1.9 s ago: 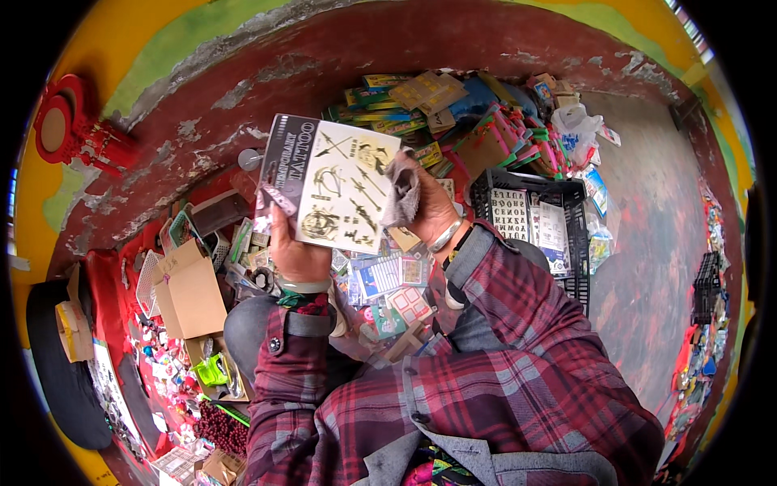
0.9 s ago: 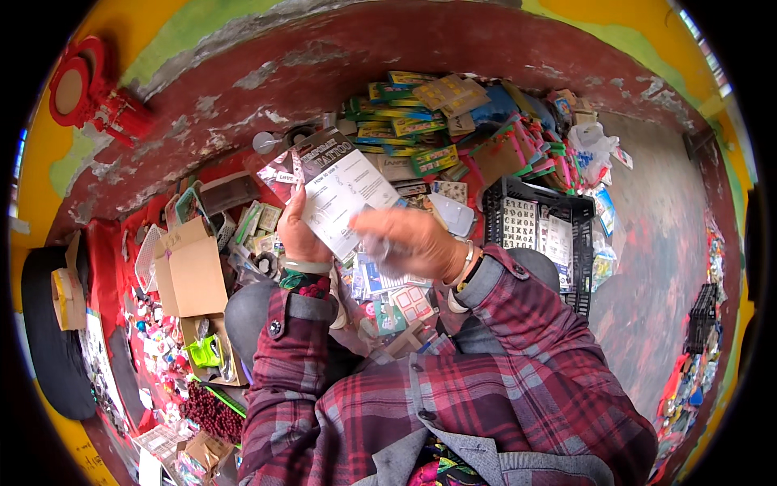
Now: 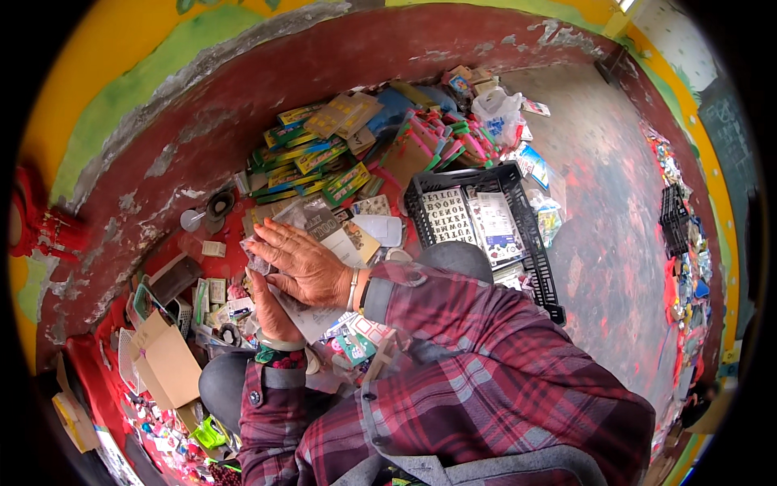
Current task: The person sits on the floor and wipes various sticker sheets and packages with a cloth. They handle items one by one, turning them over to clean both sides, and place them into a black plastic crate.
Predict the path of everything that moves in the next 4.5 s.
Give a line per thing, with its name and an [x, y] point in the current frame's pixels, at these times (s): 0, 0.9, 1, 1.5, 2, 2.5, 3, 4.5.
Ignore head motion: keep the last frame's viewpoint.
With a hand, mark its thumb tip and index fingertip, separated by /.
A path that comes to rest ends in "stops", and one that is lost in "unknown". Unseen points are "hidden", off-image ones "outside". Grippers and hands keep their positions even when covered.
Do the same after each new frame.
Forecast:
temporary tattoo package: [303, 265] [269, 257] [269, 257] [262, 255] [270, 260] [304, 270] [303, 275] [266, 261]
grey-mauve cloth: [259, 255] [281, 223] [279, 224] [283, 216] [348, 189] [331, 206] [282, 261] [302, 240]
left hand: [246, 269]/[269, 242] [230, 270]/[254, 242] [226, 270]/[250, 242] [218, 271]/[247, 241] [214, 277]/[231, 258] [271, 271]/[288, 266] [293, 279]/[300, 254] [237, 270]/[249, 251]
right hand: [270, 281]/[253, 243] [278, 240]/[276, 199] [276, 246]/[274, 205] [282, 229]/[285, 191] [356, 148]/[327, 158] [316, 205]/[314, 189] [284, 263]/[274, 216] [292, 243]/[290, 214]

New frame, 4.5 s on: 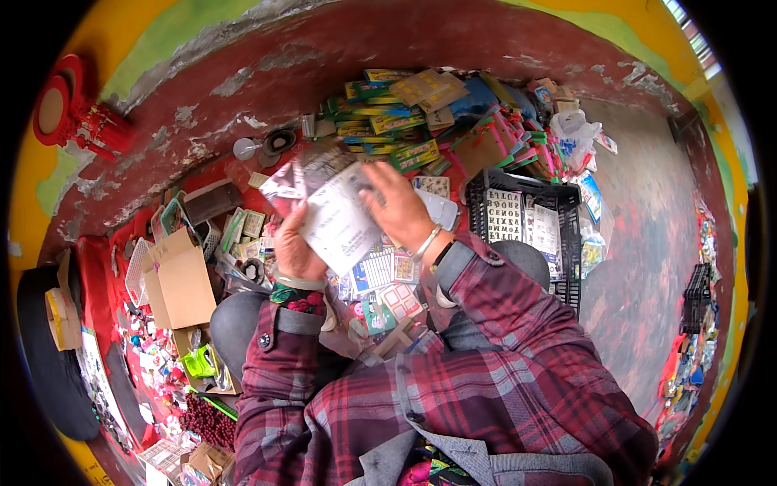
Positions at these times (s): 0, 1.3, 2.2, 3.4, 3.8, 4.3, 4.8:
temporary tattoo package: [330, 204] [464, 113] [538, 317] [536, 317] [544, 312] hidden hidden
grey-mauve cloth: [374, 194] [282, 203] [349, 263] [343, 271] [354, 265] [355, 236] [436, 180]
left hand: [299, 205]/[317, 189] [250, 196]/[266, 176] [338, 242]/[353, 237] [330, 252]/[343, 247] [349, 254]/[352, 237] [325, 215]/[372, 204] [338, 274]/[337, 276]
right hand: [363, 194]/[368, 165] [494, 148]/[488, 146] [535, 345]/[534, 341] [545, 336]/[541, 338] [564, 279]/[563, 272] [370, 246]/[355, 207] [454, 140]/[437, 144]

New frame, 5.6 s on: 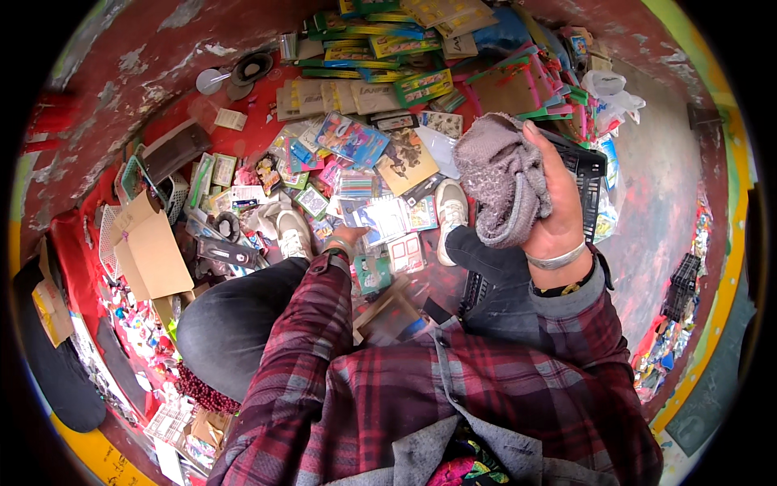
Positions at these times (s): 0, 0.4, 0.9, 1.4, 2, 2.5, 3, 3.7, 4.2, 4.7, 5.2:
grey-mauve cloth: [501, 177] [505, 182] [495, 178] [512, 177] [523, 180] [508, 170] [486, 148] [316, 308] [335, 142] [314, 278] [419, 139]
blue illustrated card pack: hidden hidden hidden [368, 213] [368, 213] [353, 203] [336, 175] [336, 207] [381, 268] [314, 210] [355, 257]
stack of lined stationery sheets: [378, 221] [370, 204] [328, 139] [369, 166] [369, 166] [369, 166] [369, 166] hidden hidden hidden hidden
left hand: [366, 228]/[354, 231] [352, 206]/[351, 200] [318, 167]/[323, 153] [336, 229]/[335, 223] [345, 220]/[346, 222] [336, 221]/[331, 219] [312, 173]/[309, 168] [251, 196]/[315, 180] [321, 224]/[354, 191] [250, 205]/[305, 180] [282, 230]/[320, 192]
right hand: [535, 125]/[501, 123] [540, 132]/[509, 127] [530, 132]/[504, 121] [551, 127]/[516, 120] [556, 128]/[524, 121] [545, 127]/[517, 115] [525, 109]/[500, 105] [377, 317]/[352, 287] [378, 159]/[381, 124] [358, 279]/[324, 247] [447, 122]/[419, 115]

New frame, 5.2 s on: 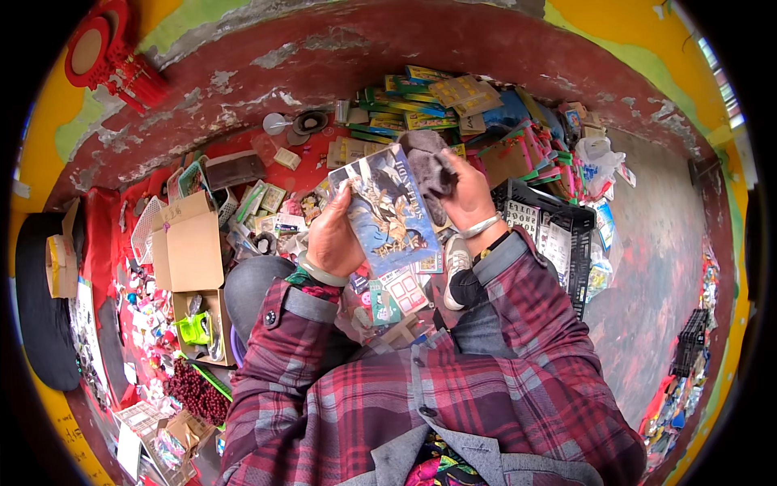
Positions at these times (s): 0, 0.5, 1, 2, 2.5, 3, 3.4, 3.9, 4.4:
grey-mauve cloth: [429, 165] [407, 176] [426, 164] [399, 195] [419, 180] [360, 207] [397, 172] [387, 200] [444, 155]
blue illustrated card pack: [385, 210] [389, 222] [367, 206] [353, 182] [365, 198] [389, 246] [404, 243] [398, 246] [400, 231]
left hand: [345, 189]/[370, 174] [366, 192]/[372, 179] [338, 178]/[348, 170] [331, 180]/[351, 166] [349, 194]/[354, 161] [358, 202]/[386, 184] [395, 244]/[415, 211] [389, 237]/[404, 205] [395, 234]/[401, 198]
right hand: [445, 154]/[429, 152] [400, 183]/[393, 182] [442, 154]/[422, 161] [377, 246]/[368, 218] [433, 193]/[415, 190] [379, 215]/[371, 185] [418, 167]/[415, 173] [390, 199]/[392, 183] [452, 146]/[445, 138]

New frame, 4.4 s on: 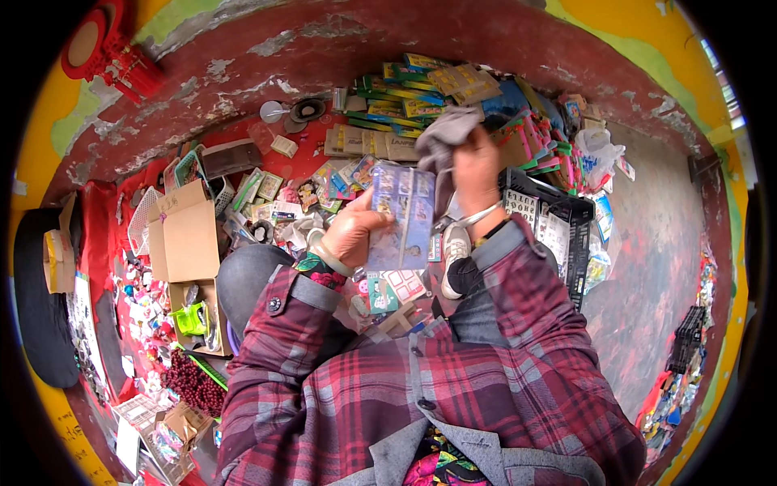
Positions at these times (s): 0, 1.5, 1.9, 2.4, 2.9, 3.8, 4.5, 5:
grey-mauve cloth: [444, 140] [460, 149] [412, 163] [396, 202] [426, 150] hidden [374, 187] [350, 216]
blue illustrated card pack: [399, 216] [359, 182] [383, 201] [346, 178] [337, 173] [386, 183] [549, 185] [551, 331]
left hand: [394, 219]/[400, 183] [340, 188]/[353, 160] [371, 184]/[379, 172] [324, 162]/[343, 149] [313, 159]/[334, 146] [341, 157]/[367, 155] [333, 152]/[372, 154] [334, 179]/[352, 179]
right hand: [453, 131]/[446, 123] [484, 125]/[470, 114] [409, 165]/[396, 154] [386, 203]/[375, 194] [418, 166]/[416, 143] [401, 159]/[381, 161] [540, 197]/[534, 192] [553, 337]/[552, 338]

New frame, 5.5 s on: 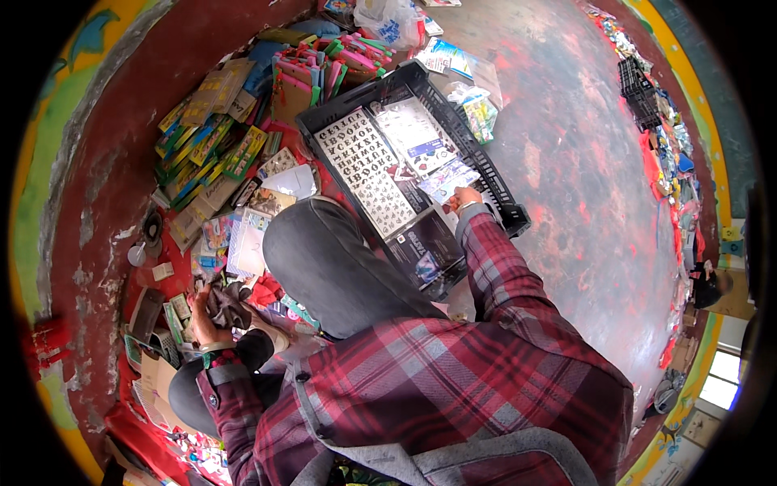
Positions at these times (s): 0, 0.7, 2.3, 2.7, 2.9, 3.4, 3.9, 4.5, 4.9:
grey-mauve cloth: [227, 306] [240, 310] [137, 332] [144, 330] [152, 329] [154, 341] [167, 330] [185, 154] [174, 321]
blue illustrated card pack: [448, 182] [408, 131] [382, 130] stops
stack of lined stationery sheets: [249, 241] [249, 241] [257, 244] [253, 256] [228, 246] [114, 322] [118, 304] [120, 307] [126, 296]
left hand: [196, 296]/[205, 286] [214, 298]/[223, 291] [118, 342]/[118, 324] [122, 335]/[126, 319] [131, 329]/[135, 315] [106, 330]/[119, 287] [124, 316]/[121, 290] [126, 307]/[124, 285] [150, 311]/[139, 275]
right hand: [453, 191]/[452, 192] [414, 129]/[413, 134] [273, 223]/[274, 206] [271, 230]/[272, 223] [242, 221]/[239, 219] [144, 287]/[136, 292] [167, 286]/[160, 267] [185, 126]/[173, 135] [182, 295]/[144, 300]

